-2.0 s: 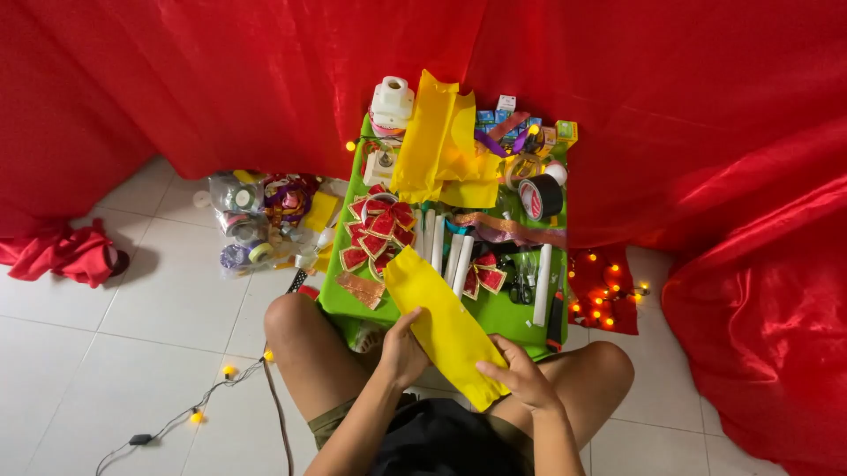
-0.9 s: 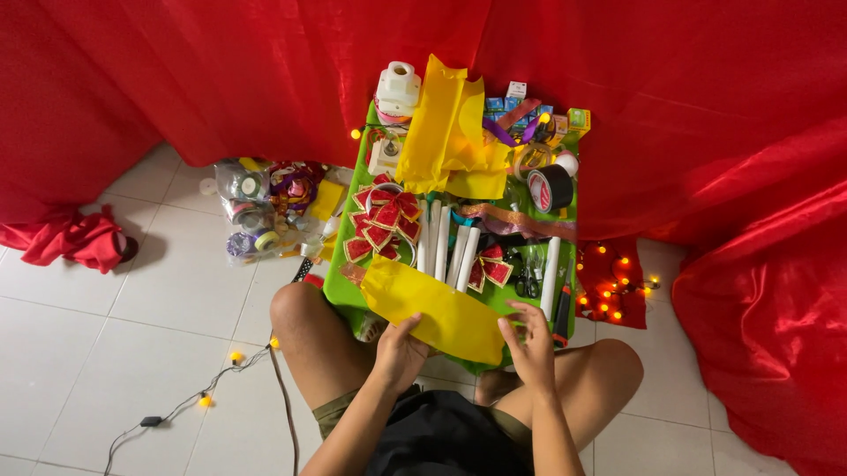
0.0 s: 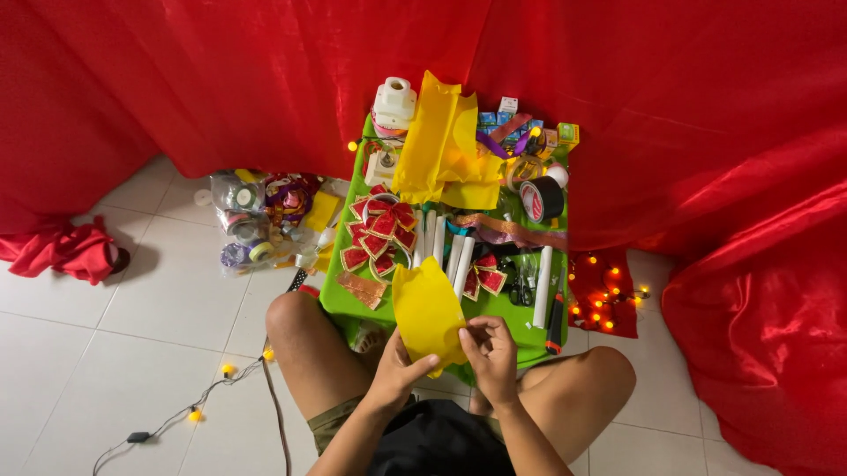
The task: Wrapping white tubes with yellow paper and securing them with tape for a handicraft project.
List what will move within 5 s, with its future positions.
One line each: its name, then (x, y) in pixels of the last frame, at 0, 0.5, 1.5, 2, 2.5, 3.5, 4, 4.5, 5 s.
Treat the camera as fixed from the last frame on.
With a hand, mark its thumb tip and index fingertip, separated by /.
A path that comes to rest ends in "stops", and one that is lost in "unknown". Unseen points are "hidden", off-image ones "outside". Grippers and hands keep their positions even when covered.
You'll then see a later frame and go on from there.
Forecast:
yellow paper strip: (429, 317) (428, 346) (437, 353) (441, 356) (445, 358) (435, 355) (416, 357) (424, 358) (425, 359)
left hand: (435, 362)/(431, 326) (437, 355)/(431, 338) (444, 366)/(439, 339) (446, 368)/(442, 339) (449, 368)/(445, 332) (441, 362)/(437, 331) (422, 359)/(415, 337) (430, 360)/(424, 339) (433, 362)/(427, 342)
right hand: (463, 336)/(470, 324) (465, 341)/(471, 328) (467, 339)/(466, 334) (474, 338)/(475, 339) (483, 340)/(485, 338) (500, 327)/(504, 317) (559, 328)/(558, 317) (580, 313)/(583, 300) (567, 274)/(578, 265)

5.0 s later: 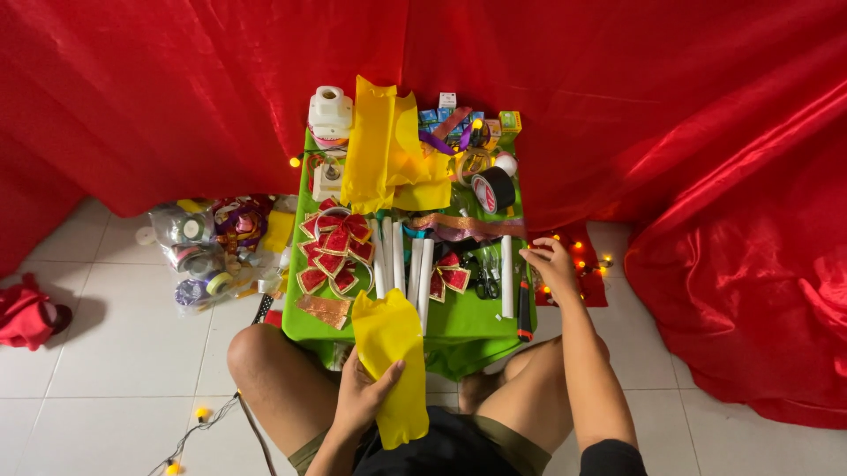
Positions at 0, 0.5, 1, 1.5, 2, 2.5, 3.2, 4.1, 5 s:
yellow paper strip: (393, 365) (396, 368) (397, 369) (398, 368) (397, 368) (397, 368) (398, 343) (403, 352) (397, 355)
left hand: (402, 366)/(393, 347) (403, 368)/(396, 348) (404, 369)/(397, 348) (404, 369)/(397, 350) (403, 369)/(396, 347) (403, 370)/(396, 349) (407, 353)/(399, 323) (412, 362)/(406, 333) (406, 364)/(402, 338)
right hand: (524, 254)/(533, 244) (528, 250)/(530, 239) (527, 246)/(530, 238) (530, 247)/(530, 238) (527, 248)/(531, 238) (526, 247)/(532, 241) (447, 331)/(447, 321) (437, 319)/(431, 316) (481, 292)/(478, 289)

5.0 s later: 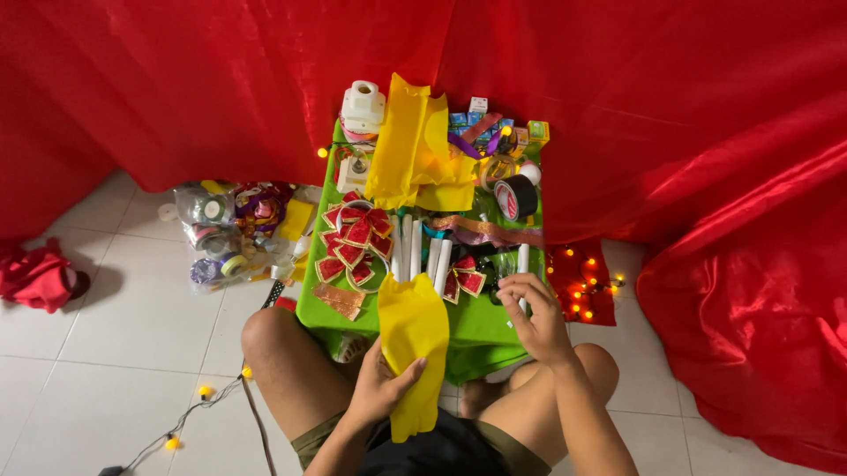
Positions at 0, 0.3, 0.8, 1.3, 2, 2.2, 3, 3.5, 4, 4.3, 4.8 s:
left hand: (423, 364)/(420, 338) (406, 364)/(400, 343) (412, 367)/(407, 343) stops
right hand: (503, 300)/(500, 297) (540, 257)/(533, 254) (544, 253)/(544, 253) (552, 256)/(547, 257) (549, 257)/(542, 256) (550, 254)/(541, 253) (546, 250)/(542, 248) (548, 255)/(546, 253) (552, 254)/(545, 252) (546, 257)/(544, 258) (549, 251)/(544, 265)

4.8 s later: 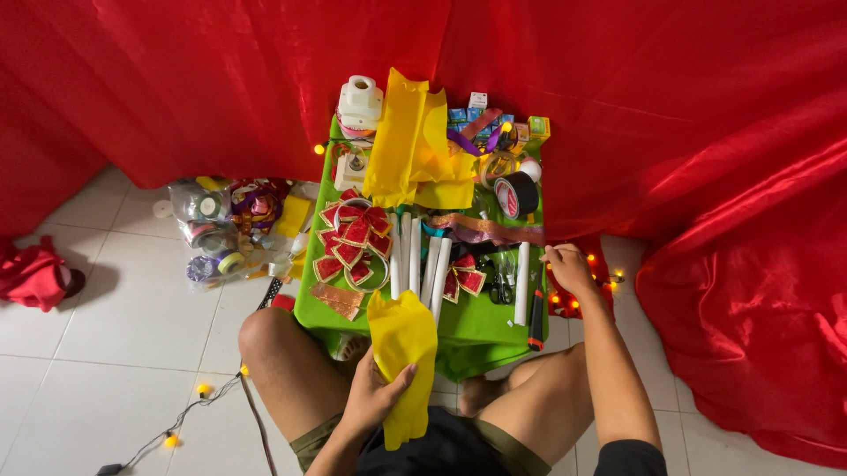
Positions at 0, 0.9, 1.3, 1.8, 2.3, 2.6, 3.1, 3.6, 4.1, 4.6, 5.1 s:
yellow paper strip: (404, 366) (406, 368) (412, 356) (448, 340) (429, 364) (428, 360) (423, 346) (426, 346) (426, 355) (431, 360) (432, 361)
left hand: (413, 371)/(409, 346) (414, 372)/(410, 349) (419, 362)/(415, 334) (430, 356)/(427, 329) (428, 355)/(425, 343) (425, 359)/(425, 350) (427, 360)/(427, 349) (430, 361)/(432, 347) (429, 361)/(430, 351) stops
right hand: (550, 249)/(544, 263) (563, 238)/(546, 256) (498, 288)/(482, 301) (480, 323)/(473, 313) (464, 344)/(475, 325) (438, 359)/(439, 345) (439, 353)/(435, 343) (443, 352)/(437, 340) (446, 347)/(441, 343) (449, 347)/(444, 339) (442, 345)/(445, 340)

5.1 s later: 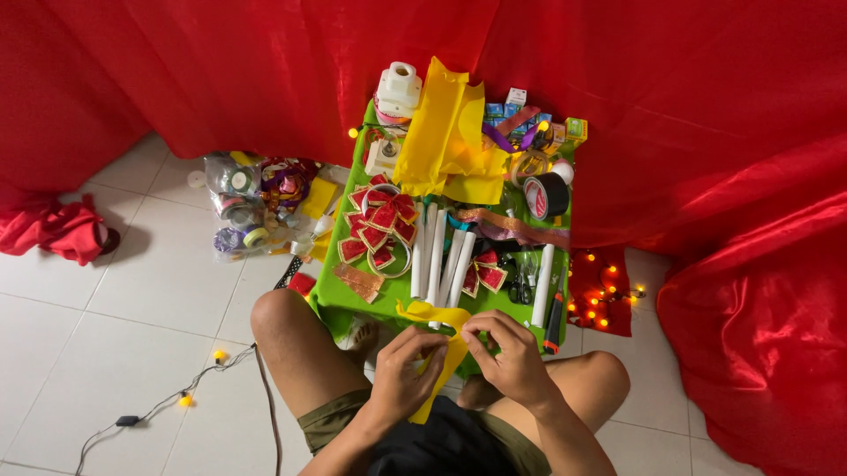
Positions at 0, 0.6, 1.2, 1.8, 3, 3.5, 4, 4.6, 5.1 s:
yellow paper strip: (451, 352) (447, 351) (430, 353) (431, 355) (438, 355) (439, 356) (439, 356) (441, 346) (475, 333)
left hand: (443, 352)/(447, 343) (436, 350)/(439, 340) (423, 347)/(423, 339) (423, 349)/(423, 340) (429, 351)/(432, 342) (429, 351)/(432, 342) (430, 352)/(432, 343) (423, 343)/(419, 340) (434, 361)/(439, 345)
right hand: (463, 337)/(466, 332) (478, 326)/(477, 322) (541, 282)/(548, 288) (568, 258)/(572, 258) (575, 255)/(574, 253) (571, 256)/(579, 261) (572, 259)/(571, 255) (505, 320)/(476, 335) (509, 302)/(493, 293)

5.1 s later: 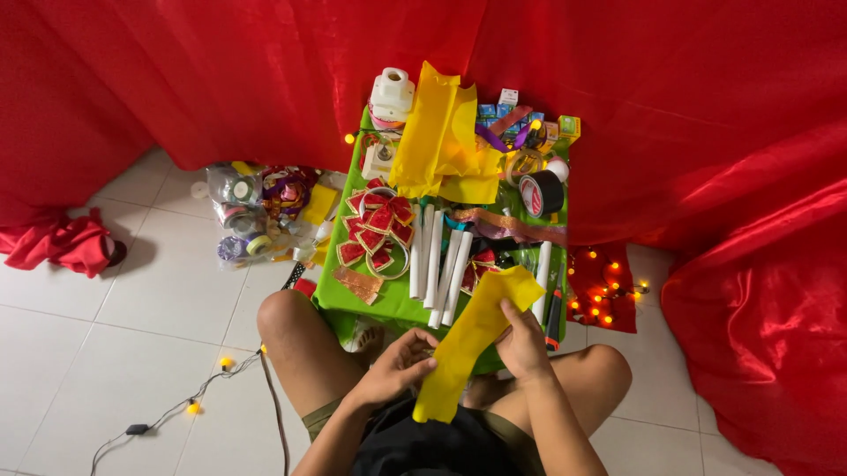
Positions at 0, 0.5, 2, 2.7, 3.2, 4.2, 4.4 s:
yellow paper strip: (474, 336) (517, 330) (499, 293) stops
left hand: (433, 365)/(438, 348) (441, 382)/(443, 369) (414, 310)/(403, 291) (419, 308)/(403, 289) (423, 308)/(404, 289) (438, 297)/(419, 283) (442, 302)/(422, 284)
right hand: (507, 304)/(491, 295) (560, 309)/(551, 296) (436, 322)/(440, 305) (443, 333)/(435, 289) (434, 333)/(438, 290) (434, 334)/(441, 298) (436, 335)/(444, 301)

